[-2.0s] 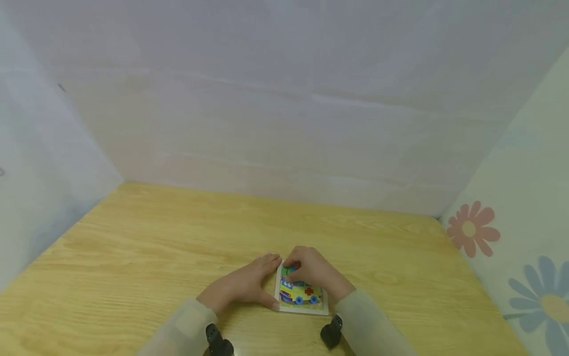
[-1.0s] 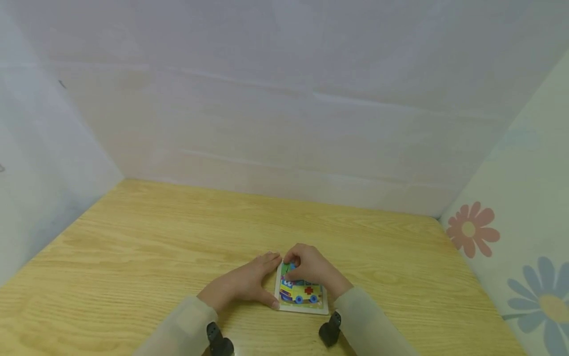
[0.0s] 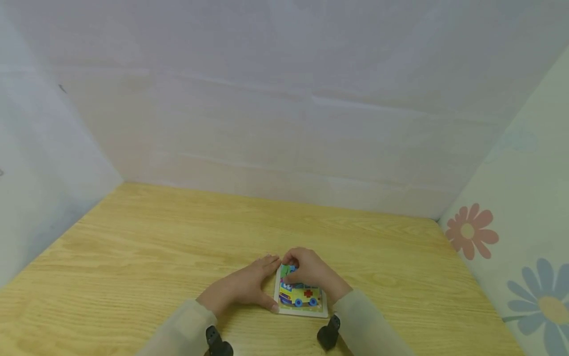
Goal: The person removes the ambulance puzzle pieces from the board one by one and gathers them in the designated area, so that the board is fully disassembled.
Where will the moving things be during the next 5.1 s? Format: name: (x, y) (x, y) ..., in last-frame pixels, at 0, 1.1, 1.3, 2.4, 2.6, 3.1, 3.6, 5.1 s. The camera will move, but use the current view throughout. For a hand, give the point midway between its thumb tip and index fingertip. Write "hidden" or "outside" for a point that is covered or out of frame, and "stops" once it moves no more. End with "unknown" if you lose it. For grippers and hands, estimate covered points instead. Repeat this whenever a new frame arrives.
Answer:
green tree corner puzzle piece: (288, 270) (288, 268) (288, 267) (303, 264) (312, 266) (329, 268) (334, 271) (332, 273)
right hand: (275, 273) (277, 265) (278, 262) (297, 257) (304, 258) (321, 260) (326, 262) (323, 266)

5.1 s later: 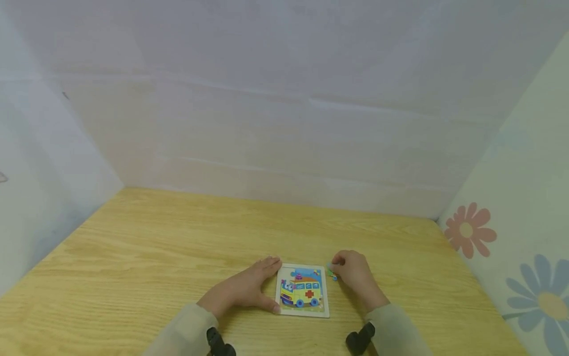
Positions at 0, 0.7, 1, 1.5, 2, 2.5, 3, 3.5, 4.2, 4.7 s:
right hand: (324, 267) (325, 267) (327, 260) (318, 254) (304, 261) (294, 269) (289, 273) (286, 276) stops

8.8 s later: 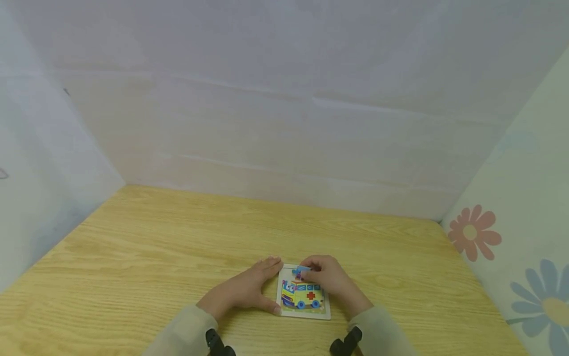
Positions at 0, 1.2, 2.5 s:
blue sky puzzle piece with red siren: (302, 272) (315, 269) (347, 269)
right hand: (292, 271) (310, 263) (343, 266)

